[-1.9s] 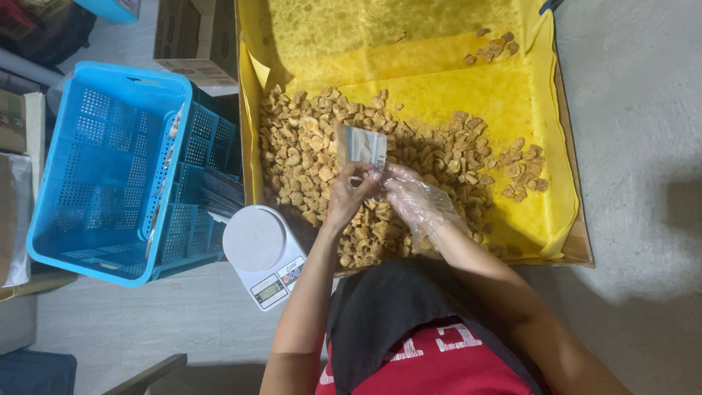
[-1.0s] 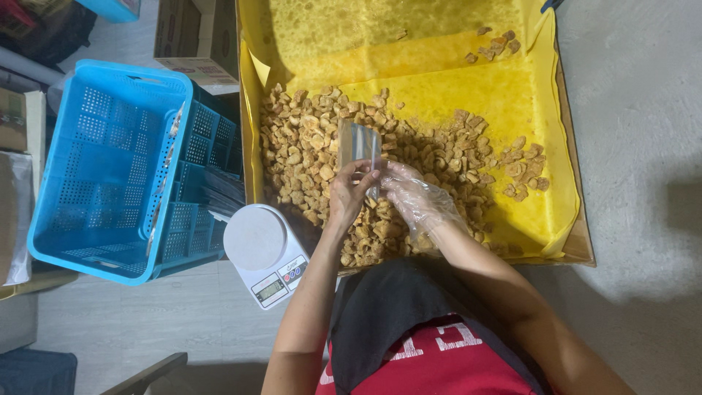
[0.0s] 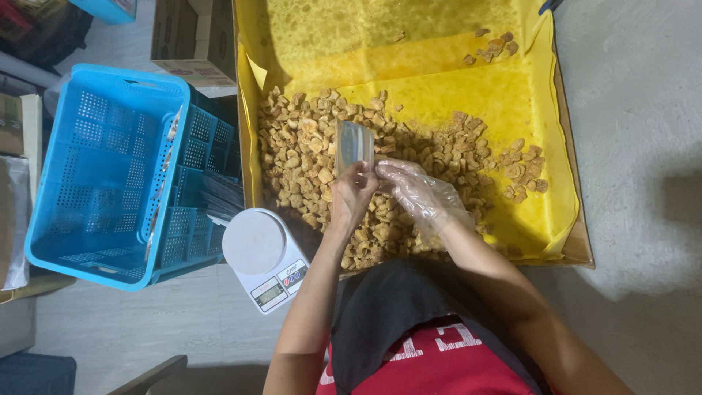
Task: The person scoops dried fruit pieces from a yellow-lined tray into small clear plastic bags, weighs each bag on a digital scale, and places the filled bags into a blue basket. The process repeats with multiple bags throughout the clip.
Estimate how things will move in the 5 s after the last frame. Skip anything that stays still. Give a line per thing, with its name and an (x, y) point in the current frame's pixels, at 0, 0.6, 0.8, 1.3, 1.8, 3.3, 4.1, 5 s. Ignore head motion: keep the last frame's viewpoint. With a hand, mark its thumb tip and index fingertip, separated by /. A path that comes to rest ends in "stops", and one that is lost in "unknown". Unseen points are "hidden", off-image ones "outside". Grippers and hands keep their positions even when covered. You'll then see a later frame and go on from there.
clear plastic zip pouch: (355, 147) (358, 144) (360, 152) (368, 155) (362, 146) (356, 153) (361, 154) (375, 156)
left hand: (370, 176)/(365, 163) (368, 175)/(367, 165) (359, 175)/(362, 163) (363, 174)/(370, 164) (350, 177)/(338, 148) (309, 158)/(301, 150) (301, 155)/(312, 147) (319, 170)/(319, 159)
right hand: (380, 172)/(370, 168) (373, 170)/(371, 171) (373, 171)/(375, 181) (374, 167)/(366, 167) (370, 158)/(366, 158) (396, 158)/(386, 154) (416, 150)/(402, 151) (421, 158)/(415, 154)

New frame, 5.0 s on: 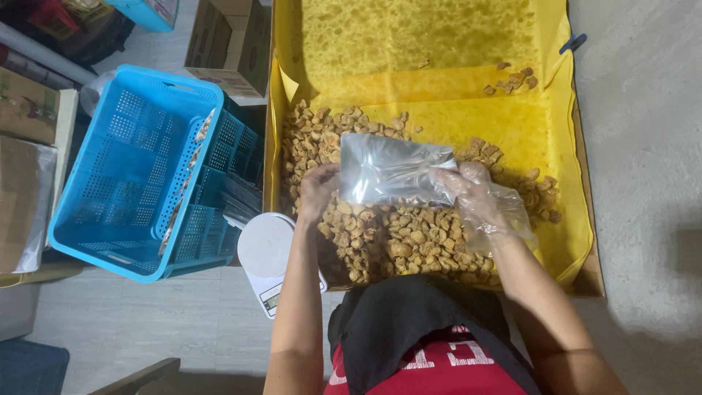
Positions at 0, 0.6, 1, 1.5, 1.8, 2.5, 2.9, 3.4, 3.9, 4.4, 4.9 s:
clear plastic zip pouch: (396, 170) (404, 171) (395, 154) (306, 137) (258, 143) (249, 129) (284, 123) (284, 144) (282, 155) (310, 147) (363, 169)
left hand: (340, 178)/(340, 168) (335, 164)/(346, 170) (379, 167)/(381, 157) (288, 160)/(296, 136) (240, 169)/(236, 157) (232, 159)/(228, 146) (262, 155)/(263, 137) (266, 176)/(264, 157) (266, 188)/(264, 167) (288, 178)/(288, 159) (336, 179)/(344, 152)
right hand: (442, 176)/(436, 172) (454, 165)/(448, 166) (409, 159)/(400, 147) (429, 74)/(432, 58) (392, 67)/(398, 77) (336, 159)/(343, 163) (383, 166)/(369, 167) (354, 139)/(352, 137) (323, 102)/(328, 91) (388, 122)/(379, 135) (438, 198)/(427, 184)

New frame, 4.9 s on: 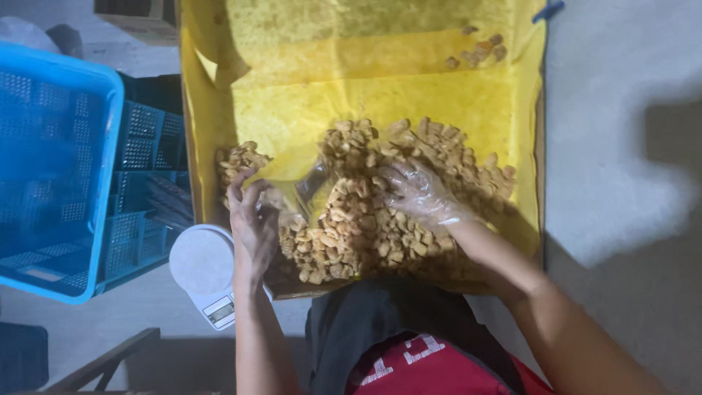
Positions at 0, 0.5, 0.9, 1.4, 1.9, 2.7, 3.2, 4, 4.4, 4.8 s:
clear plastic zip pouch: (294, 197) (308, 194) (282, 224) (322, 230) (400, 224) (404, 241) (372, 247) (301, 227) (299, 210) (324, 192)
handful of dried fruit pieces: hidden hidden (441, 221) (438, 221) (469, 215) (427, 229) hidden hidden hidden hidden
handful of dried fruit pieces: hidden hidden hidden hidden hidden hidden hidden (389, 183) (394, 184) (333, 168)
left hand: (266, 211)/(269, 183) (278, 214)/(286, 174) (256, 250)/(256, 209) (319, 247)/(314, 207) (427, 239)/(416, 189) (409, 257)/(405, 212) (359, 265)/(364, 222) (291, 252)/(286, 206) (295, 228)/(291, 181) (326, 213)/(306, 165)
right hand: (389, 199)/(378, 184) (490, 222)/(499, 217) (460, 204)/(441, 212) (470, 205)/(440, 194) (531, 234)/(490, 186) (389, 263)/(399, 255) (479, 110)/(502, 89) (390, 201)/(388, 162) (382, 191)/(379, 160) (326, 182)/(331, 148)

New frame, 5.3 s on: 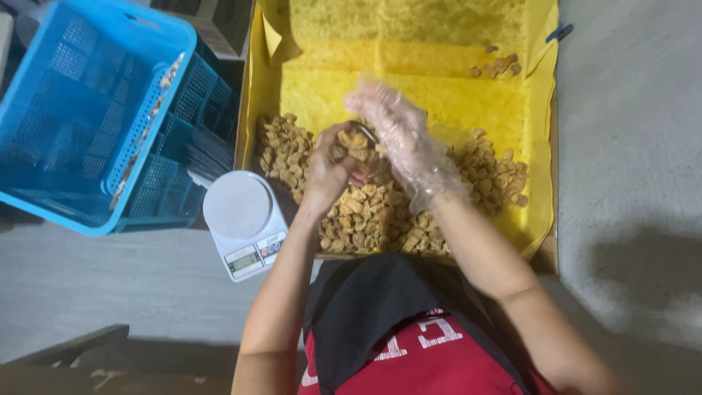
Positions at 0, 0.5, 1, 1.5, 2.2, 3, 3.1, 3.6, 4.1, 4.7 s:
clear plastic zip pouch: (358, 148) (311, 146) (316, 158) (311, 152) (313, 151) (316, 156) (315, 157) (316, 158) (315, 157) (315, 163)
left hand: (352, 162)/(346, 123) (315, 151)/(309, 119) (310, 172)/(306, 136) (301, 170)/(301, 133) (302, 171)/(302, 134) (302, 177)/(302, 138) (301, 177)/(300, 138) (303, 178)/(302, 139) (301, 179)/(301, 141) (299, 183)/(298, 148)
right hand: (382, 107)/(366, 85) (419, 130)/(421, 119) (379, 111)/(370, 110) (362, 103)/(365, 104) (375, 105)/(370, 95) (372, 131)/(365, 130) (375, 128)/(367, 121) (374, 115)/(372, 110) (370, 127)/(367, 120) (426, 84)/(440, 78)

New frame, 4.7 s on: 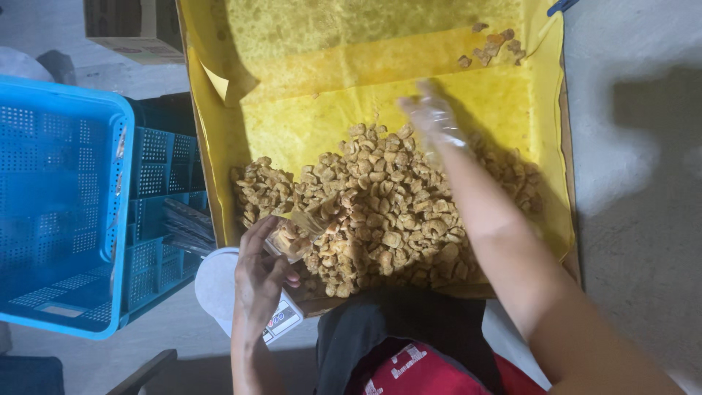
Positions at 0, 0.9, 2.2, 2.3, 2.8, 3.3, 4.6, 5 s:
clear plastic zip pouch: (294, 236) (308, 221) (314, 231) (306, 241) (297, 239) (295, 228) (250, 261) (184, 309)
left hand: (281, 264)/(272, 222) (303, 237)/(296, 204) (299, 253)/(295, 220) (294, 258)/(287, 224) (288, 264)/(276, 224) (291, 245)/(273, 200) (229, 293)/(225, 256) (154, 334)/(142, 303)
right hand: (406, 104)/(422, 88) (363, 205)/(365, 179) (394, 160)/(391, 153) (409, 139)/(407, 131) (375, 146)/(384, 118) (358, 154)/(354, 133) (360, 220)/(360, 200) (352, 242)/(356, 217)

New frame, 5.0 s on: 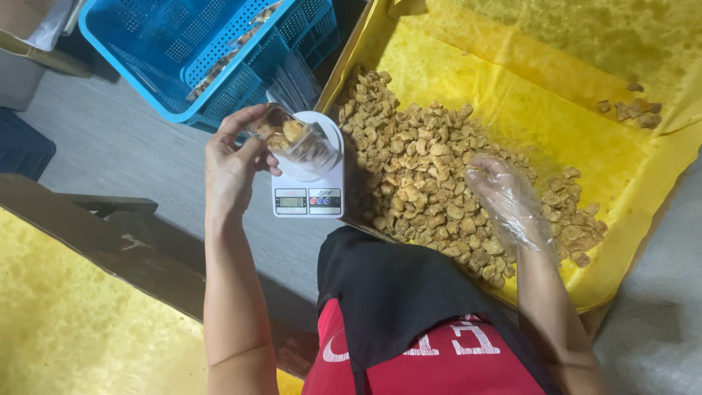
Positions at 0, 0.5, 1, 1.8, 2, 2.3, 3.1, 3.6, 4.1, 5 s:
clear plastic zip pouch: (294, 139) (294, 131) (298, 133) (413, 73) (411, 92) (408, 89) (417, 110) (419, 211) (405, 207) (385, 231)
left hand: (263, 140)/(268, 108) (266, 123)/(219, 65) (293, 154)/(284, 127) (384, 31)/(380, 40) (389, 50)/(386, 36) (385, 56)/(385, 59) (397, 77)/(391, 75) (408, 153)/(409, 148) (423, 135)/(409, 140) (360, 174)/(364, 156)
right hand: (463, 176)/(469, 163) (465, 180)/(469, 169) (462, 185)/(462, 174) (453, 129)/(436, 112) (461, 134)/(446, 113) (462, 136)/(457, 115) (434, 171)/(420, 179) (434, 152)/(430, 143) (432, 142)/(420, 134) (394, 162)/(379, 164)

